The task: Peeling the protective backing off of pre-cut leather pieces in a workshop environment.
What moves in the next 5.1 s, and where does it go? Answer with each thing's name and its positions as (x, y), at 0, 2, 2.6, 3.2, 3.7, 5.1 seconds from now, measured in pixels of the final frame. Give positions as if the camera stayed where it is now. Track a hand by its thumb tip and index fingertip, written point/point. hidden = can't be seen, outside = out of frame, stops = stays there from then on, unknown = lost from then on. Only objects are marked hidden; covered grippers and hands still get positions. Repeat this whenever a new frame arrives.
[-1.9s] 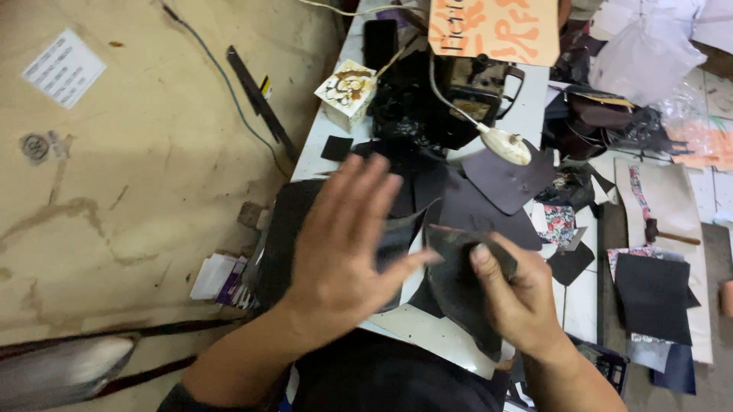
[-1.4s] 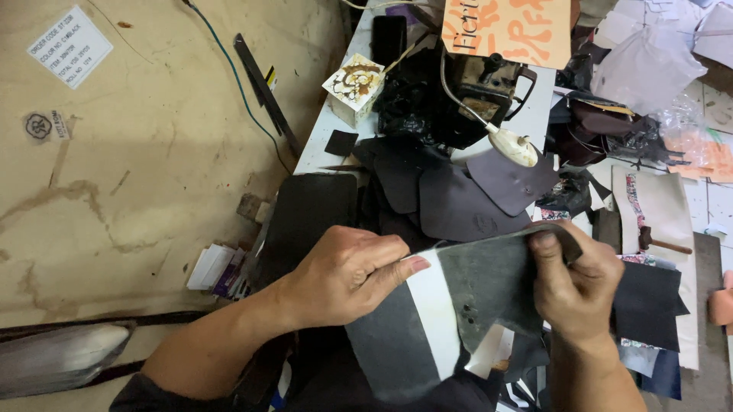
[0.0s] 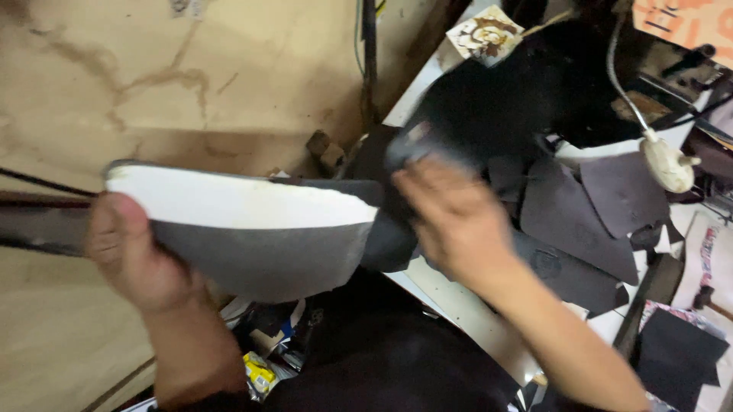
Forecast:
black leather flap with snap: (458, 120) (394, 194) stops
dark leather backing with white strip: (258, 229) (421, 309) outside hidden hidden hidden
dark leather flap with silver snap: (624, 192) (624, 192) (624, 192) (624, 192) (728, 256) (575, 235)
left hand: (115, 205)/(140, 203) (338, 268)/(340, 258) (457, 273)/(454, 273) (454, 281)/(446, 278) (477, 292)/(470, 293) (599, 205)/(585, 116)
right hand: (409, 225)/(400, 191) outside/(521, 366) outside (659, 251)/(692, 223) outside (638, 263)/(625, 251)

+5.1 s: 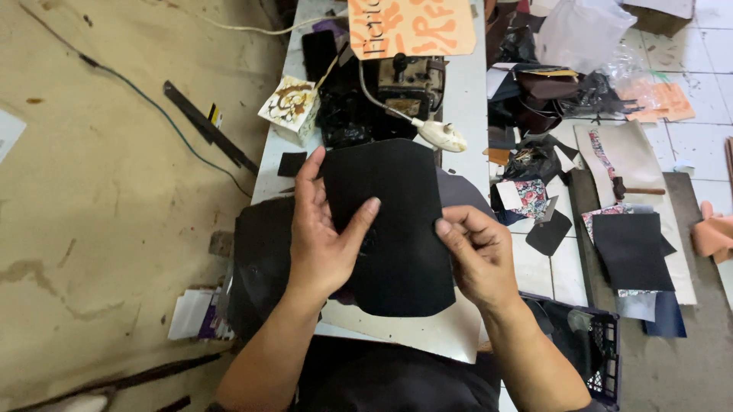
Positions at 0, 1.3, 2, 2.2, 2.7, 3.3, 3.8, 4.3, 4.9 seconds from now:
dark leather flap with silver snap: (389, 227) (392, 213) (395, 212) (392, 217) (392, 216) (395, 211) (393, 214) (397, 225) (394, 190)
dark leather backing with white strip: (387, 227) hidden hidden hidden hidden hidden hidden hidden (388, 190)
left hand: (371, 202)/(316, 147) (385, 243)/(386, 235) (383, 244)/(386, 237) (383, 248)/(378, 242) (369, 249)/(374, 242) (373, 253)/(375, 247) (373, 252)/(372, 248) (376, 249)/(382, 247) (395, 232)/(396, 228)
right hand: (442, 224)/(432, 218) (394, 234)/(389, 234) (393, 239)/(389, 236) (387, 245)/(382, 245) (378, 249)/(379, 245) (380, 249)/(379, 250) (382, 246)/(378, 250) (384, 250)/(384, 245) (404, 229)/(399, 226)

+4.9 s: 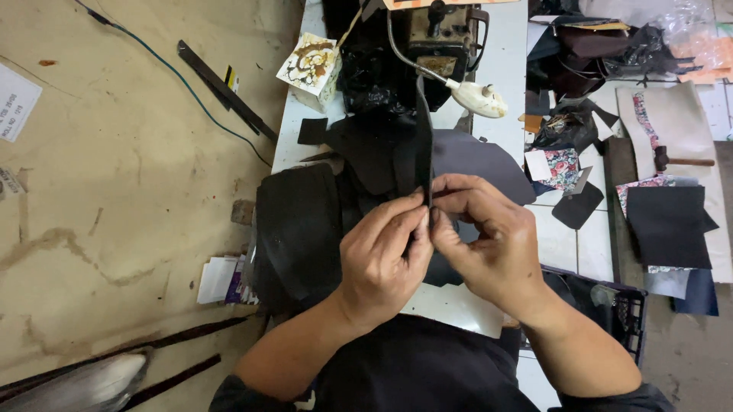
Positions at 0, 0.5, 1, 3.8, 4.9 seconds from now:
dark leather flap with silver snap: (425, 166) (425, 175) (407, 209) hidden (377, 172)
left hand: (426, 213)/(427, 208) (423, 202)/(423, 197) (387, 211)/(383, 203) unknown
right hand: (435, 209)/(430, 205) (451, 197)/(444, 193) (397, 228)/(402, 210) (463, 262)/(420, 197) (420, 237)/(421, 243)

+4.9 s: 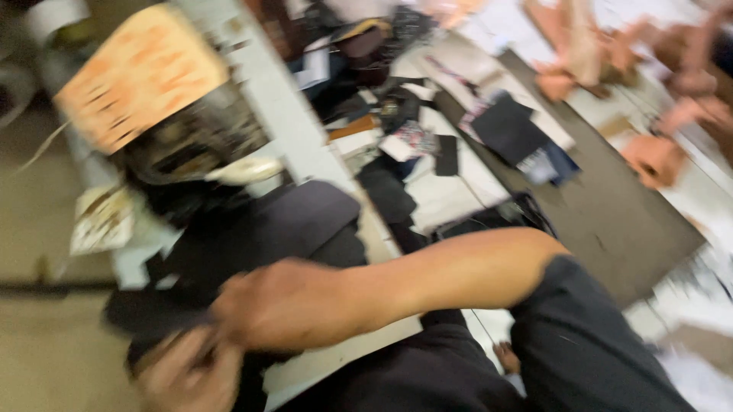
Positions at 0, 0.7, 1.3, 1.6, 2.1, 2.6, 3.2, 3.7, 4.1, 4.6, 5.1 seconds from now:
dark leather flap with silver snap: (160, 315) (157, 324) (261, 284) (261, 291) (254, 299) (264, 296) (220, 307) (259, 312) (261, 321) (259, 323) (215, 323)
dark leather backing with white strip: hidden hidden hidden hidden hidden (228, 330) (222, 345) (221, 338) (231, 348) (220, 353) (211, 372)
left hand: (229, 332)/(232, 344) (204, 355)/(208, 366) (272, 336)/(280, 339) (271, 346)/(265, 370) (254, 350)/(259, 358) (215, 357)/(220, 385) (229, 329)/(195, 306) (216, 326)/(198, 297) (215, 320)/(199, 295) (190, 328)/(191, 311) (176, 341)/(182, 325)
right hand: (237, 342)/(247, 343) (211, 327)/(203, 324) (277, 333)/(278, 327) (277, 312)/(280, 315) (253, 340)/(250, 333) (272, 280)/(287, 295) (222, 312)/(222, 324) (244, 275)/(239, 286) (245, 292)/(229, 294) (256, 295)/(243, 297) (220, 356)/(237, 351)

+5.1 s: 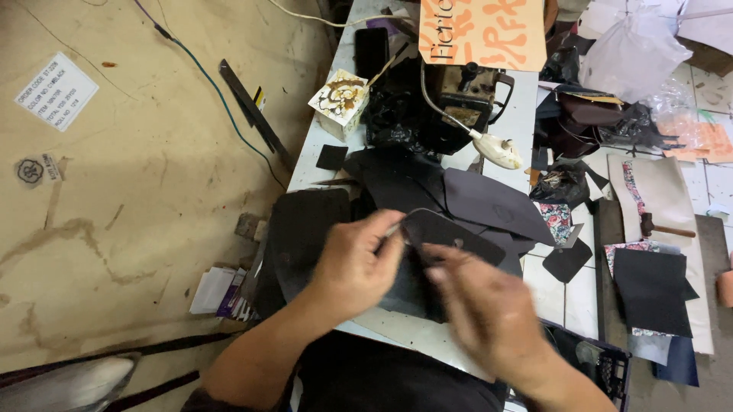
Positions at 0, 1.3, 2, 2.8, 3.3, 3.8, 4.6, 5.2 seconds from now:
dark leather flap with silver snap: (447, 246) (453, 248) (445, 252) (450, 244) (643, 188) (305, 227) (299, 252) (299, 252)
dark leather backing with white strip: (403, 275) (404, 265) (356, 234) (353, 243) (240, 240) (104, 299) (707, 330) (567, 270)
left hand: (401, 233)/(408, 225) (362, 225)/(373, 225) (314, 225)/(319, 224) (383, 242)/(363, 174) (169, 233)/(180, 223) (20, 320)/(18, 314) (346, 243)/(338, 218) (358, 246)/(350, 224)
right hand: (442, 273)/(450, 280) (479, 218)/(479, 218) (480, 247)/(475, 224) (503, 266)/(494, 259) (628, 235)/(622, 228) (300, 300)/(295, 254) (706, 340)/(719, 339) (565, 273)/(560, 260)

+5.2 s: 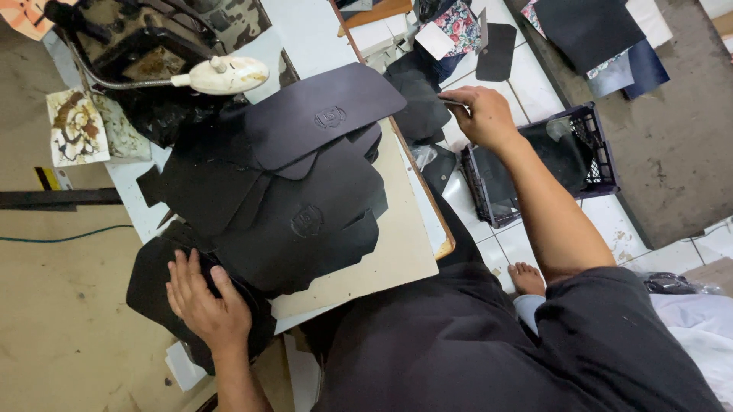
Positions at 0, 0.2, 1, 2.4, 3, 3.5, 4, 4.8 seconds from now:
dark leather backing with white strip: (451, 102) (427, 92) hidden hidden hidden hidden hidden hidden
dark leather piece with embossed logo: (321, 114) (321, 114) (287, 128) (224, 244) (234, 267) (232, 263) (237, 264) (241, 250)
left hand: (213, 270)/(194, 253) (213, 270)/(194, 253) (207, 276)/(187, 261) (166, 340)/(126, 309) (167, 305)/(149, 275) (189, 294)/(188, 285) (184, 296)/(185, 282) (194, 302)/(173, 274)
right hand: (452, 106)/(439, 97) (451, 93)/(440, 85) (304, 174)/(282, 134) (204, 207)/(184, 173) (191, 270)/(190, 263) (179, 293)/(178, 296) (181, 296)/(172, 287) (197, 264)/(194, 259)

